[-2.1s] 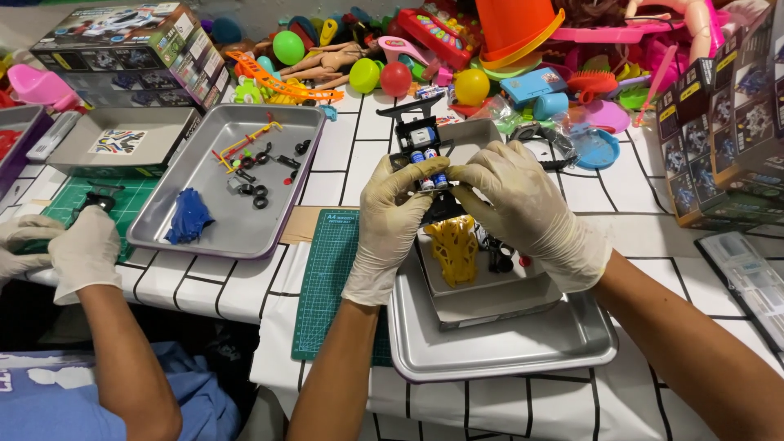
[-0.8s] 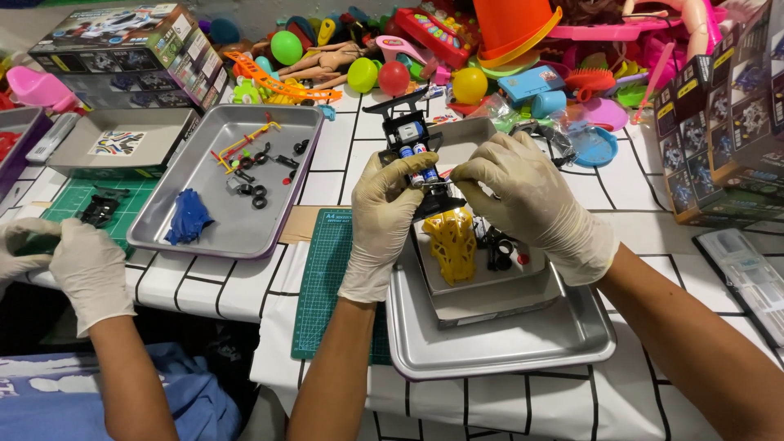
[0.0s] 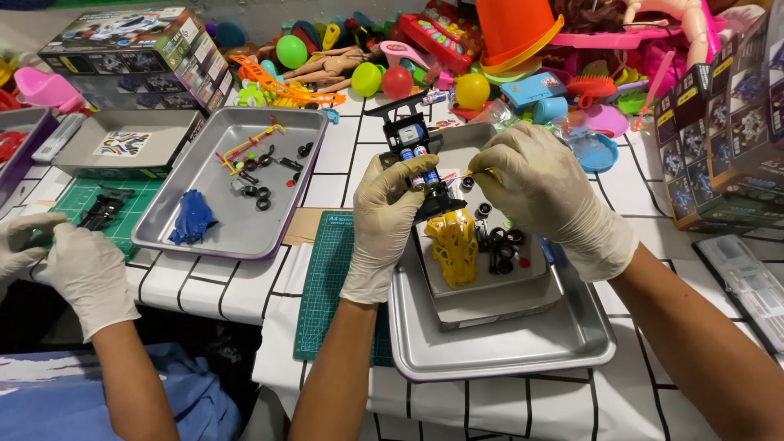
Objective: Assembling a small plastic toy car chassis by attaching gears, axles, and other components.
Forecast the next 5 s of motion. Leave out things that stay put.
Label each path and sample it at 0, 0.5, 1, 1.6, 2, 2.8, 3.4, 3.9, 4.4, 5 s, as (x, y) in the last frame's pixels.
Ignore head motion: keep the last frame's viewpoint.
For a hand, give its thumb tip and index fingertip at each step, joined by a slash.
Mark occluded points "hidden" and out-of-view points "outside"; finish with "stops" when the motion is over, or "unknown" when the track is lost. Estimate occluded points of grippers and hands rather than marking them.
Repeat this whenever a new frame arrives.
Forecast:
black toy car chassis: (418, 157) (427, 166) (442, 180) (443, 179) (443, 179) (447, 178) (447, 183) (443, 180) (446, 176) (448, 171)
blue and white AA battery: (426, 165) (435, 171) (452, 188) (442, 183) (444, 180) (458, 181) (457, 176) (457, 183) (458, 189) (475, 234)
blue and white AA battery: (413, 168) (423, 172) (438, 191) hidden hidden (441, 181) (442, 183) (443, 184) (442, 173) (449, 169)
left hand: (429, 182)/(429, 158) (433, 191)/(438, 167) (441, 201)/(451, 171) (443, 192)/(437, 153) (449, 193)/(438, 156) (446, 193)/(443, 152) (437, 197)/(441, 150) (440, 192)/(440, 147) (444, 192)/(442, 146) (448, 188)/(423, 131)
right hand: (477, 166)/(476, 167) (477, 185)/(479, 163) (450, 205)/(451, 166) (446, 201)/(440, 168) (450, 198)/(450, 172) (454, 192)/(452, 167) (466, 174)/(446, 175) (449, 199)/(443, 166) (450, 198)/(440, 182) (454, 189)/(447, 179)

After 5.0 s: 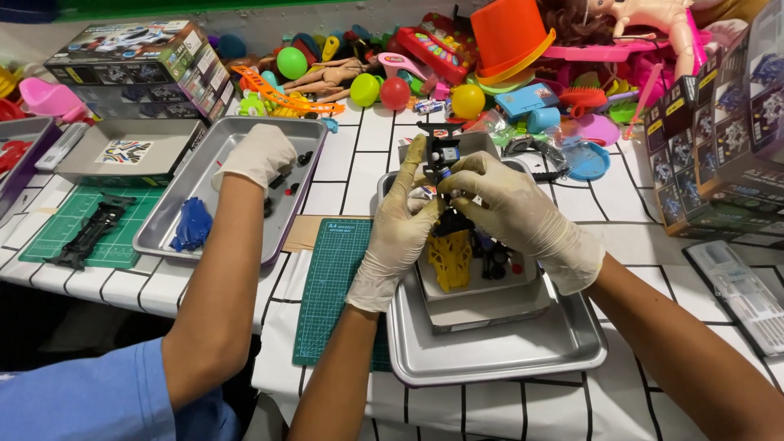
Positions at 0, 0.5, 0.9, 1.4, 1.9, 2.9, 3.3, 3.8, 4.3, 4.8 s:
black toy car chassis: (445, 179) (414, 168) (401, 164) (401, 166) (401, 164) (384, 179) (390, 178) (423, 201) (431, 211) (436, 219)
blue and white AA battery: (471, 240) (485, 278) stops
blue and white AA battery: (446, 178) (471, 172) (479, 219) (479, 219) (479, 219) (479, 219) (479, 219) (479, 219) (479, 219) hidden
small green gear: hidden hidden hidden hidden hidden hidden hidden hidden (461, 187) (447, 194)
left hand: (444, 196)/(420, 140) (407, 196)/(371, 150) (392, 191)/(363, 150) (395, 189)/(366, 149) (397, 188)/(373, 151) (381, 190)/(364, 166) (381, 195)/(370, 173) (429, 194)/(422, 172) (445, 199)/(422, 166) (452, 198)/(444, 188)
right hand: (451, 197)/(444, 187) (490, 175)/(484, 157) (498, 214)/(499, 207) (508, 221)/(513, 223) (505, 224)/(517, 211) (502, 211)/(504, 207) (498, 202)/(505, 197) (484, 187)/(487, 183) (469, 182)/(471, 179) (452, 186)/(456, 192)

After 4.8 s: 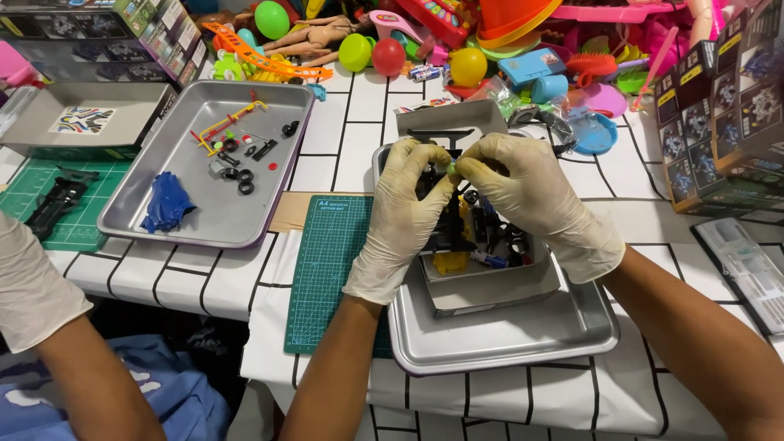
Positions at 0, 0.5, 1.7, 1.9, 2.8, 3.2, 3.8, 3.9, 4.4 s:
black toy car chassis: (441, 196) (413, 175) (434, 185) (438, 185) (439, 185) (432, 183) (442, 187) stops
small green gear: (452, 168) hidden (426, 148) (436, 153) (437, 154) (438, 150) (450, 152) stops
metal axle with black wheel: hidden (471, 195) (450, 162) (452, 161) (453, 161) hidden hidden hidden hidden
left hand: (458, 173)/(450, 161) (411, 145)/(400, 141) (430, 147)/(425, 138) (440, 149)/(434, 141) (444, 155)/(437, 148) (438, 156)/(434, 151) (446, 157)/(446, 143) stops
right hand: (457, 160)/(462, 166) (488, 195)/(486, 183) (466, 169)/(460, 160) (467, 167)/(461, 160) (472, 157)/(462, 154) (473, 157)/(472, 160) (475, 152)/(474, 160) (472, 152)/(472, 158) (476, 150)/(478, 162)

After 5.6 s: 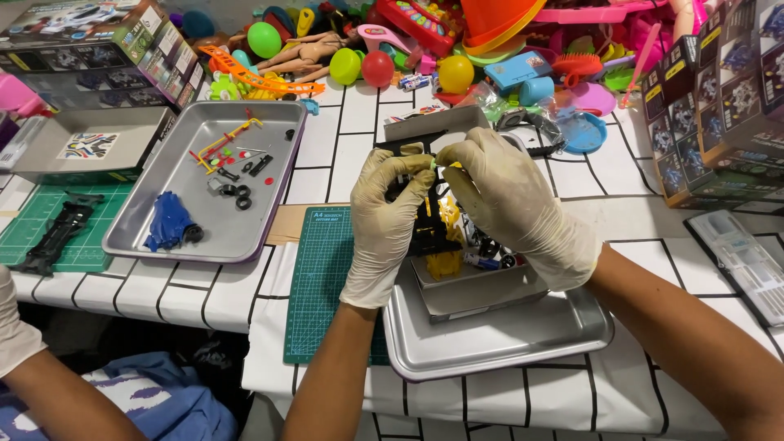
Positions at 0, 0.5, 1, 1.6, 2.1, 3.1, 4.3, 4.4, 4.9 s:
metal axle with black wheel: hidden hidden hidden hidden hidden (449, 177) (451, 162) (450, 161) (439, 166)
left hand: (435, 168)/(430, 158) (436, 172)/(428, 161) (442, 176)/(435, 164) (443, 178)/(437, 169) (443, 179)/(439, 170) (443, 177)/(439, 168) (436, 169)/(428, 142) (435, 169)/(423, 133) (444, 179)/(428, 133)
right hand: (449, 167)/(446, 159) (447, 168)/(445, 165) (449, 167)/(451, 171) (448, 170)/(453, 177) (448, 170)/(454, 176) (446, 174)/(455, 179) (457, 154)/(454, 156) (463, 149)/(455, 146) (456, 154)/(450, 156)

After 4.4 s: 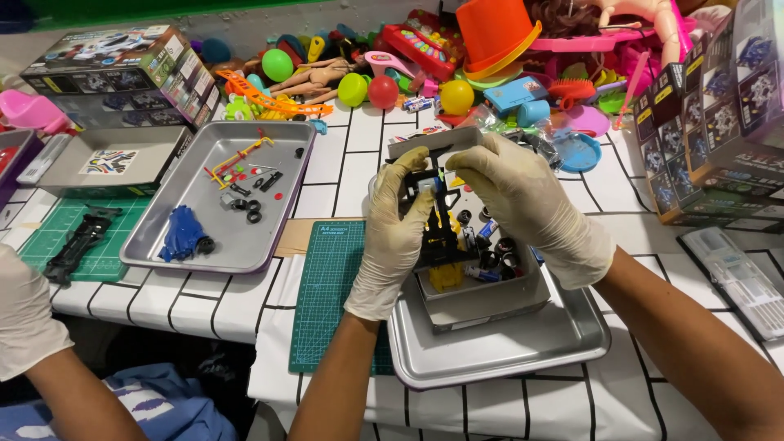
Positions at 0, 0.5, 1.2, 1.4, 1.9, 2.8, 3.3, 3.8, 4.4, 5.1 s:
black toy car chassis: (435, 208) (441, 212) (439, 214) (439, 215) (440, 213) (438, 214) (438, 217) (443, 216) (453, 205) (461, 197)
small green gear: (436, 183) (426, 189) (421, 186) (420, 187) (418, 184) (416, 186) (416, 188) (418, 188) (427, 186) (432, 179)
left hand: (435, 185)/(424, 152) (444, 195)/(429, 152) (435, 193)/(423, 151) (432, 197)/(424, 151) (428, 199)/(425, 157) (418, 204)/(420, 162) (417, 205)/(418, 161) (421, 200)/(416, 162) (429, 197)/(404, 191) (422, 179)/(422, 193)
right hand: (462, 167)/(454, 164) (455, 172)/(449, 173) (453, 177)/(448, 176) (455, 175)/(453, 176) (460, 171)/(454, 175) (460, 178)/(456, 177) (459, 177)/(460, 171) (459, 173)/(462, 170) (466, 170)/(470, 160) (468, 163)/(461, 149)

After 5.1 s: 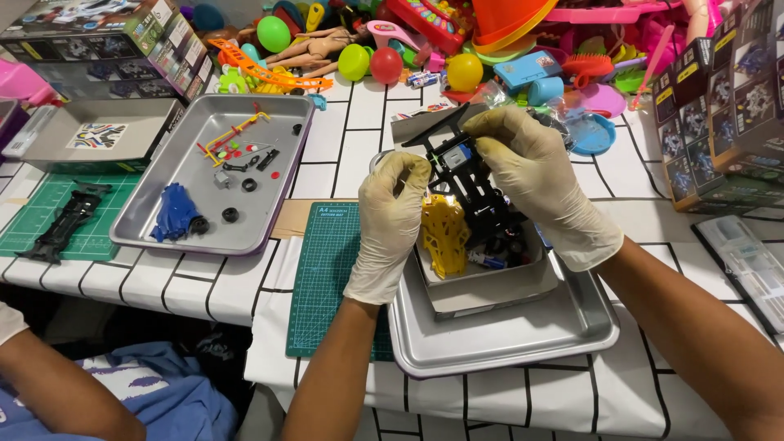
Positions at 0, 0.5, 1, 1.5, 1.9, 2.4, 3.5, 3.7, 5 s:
black toy car chassis: (468, 179) (470, 177) (458, 173) (454, 176) (453, 177) (454, 178) (451, 176) stops
left hand: (427, 160)/(426, 174) (435, 164)/(428, 174) (445, 169)/(426, 151) (437, 168)/(422, 146) (439, 169)/(424, 145) (436, 168)/(422, 146) stops
right hand: (476, 143)/(470, 127) (474, 144)/(472, 113) (467, 145)/(468, 122) (478, 132)/(478, 144) stops

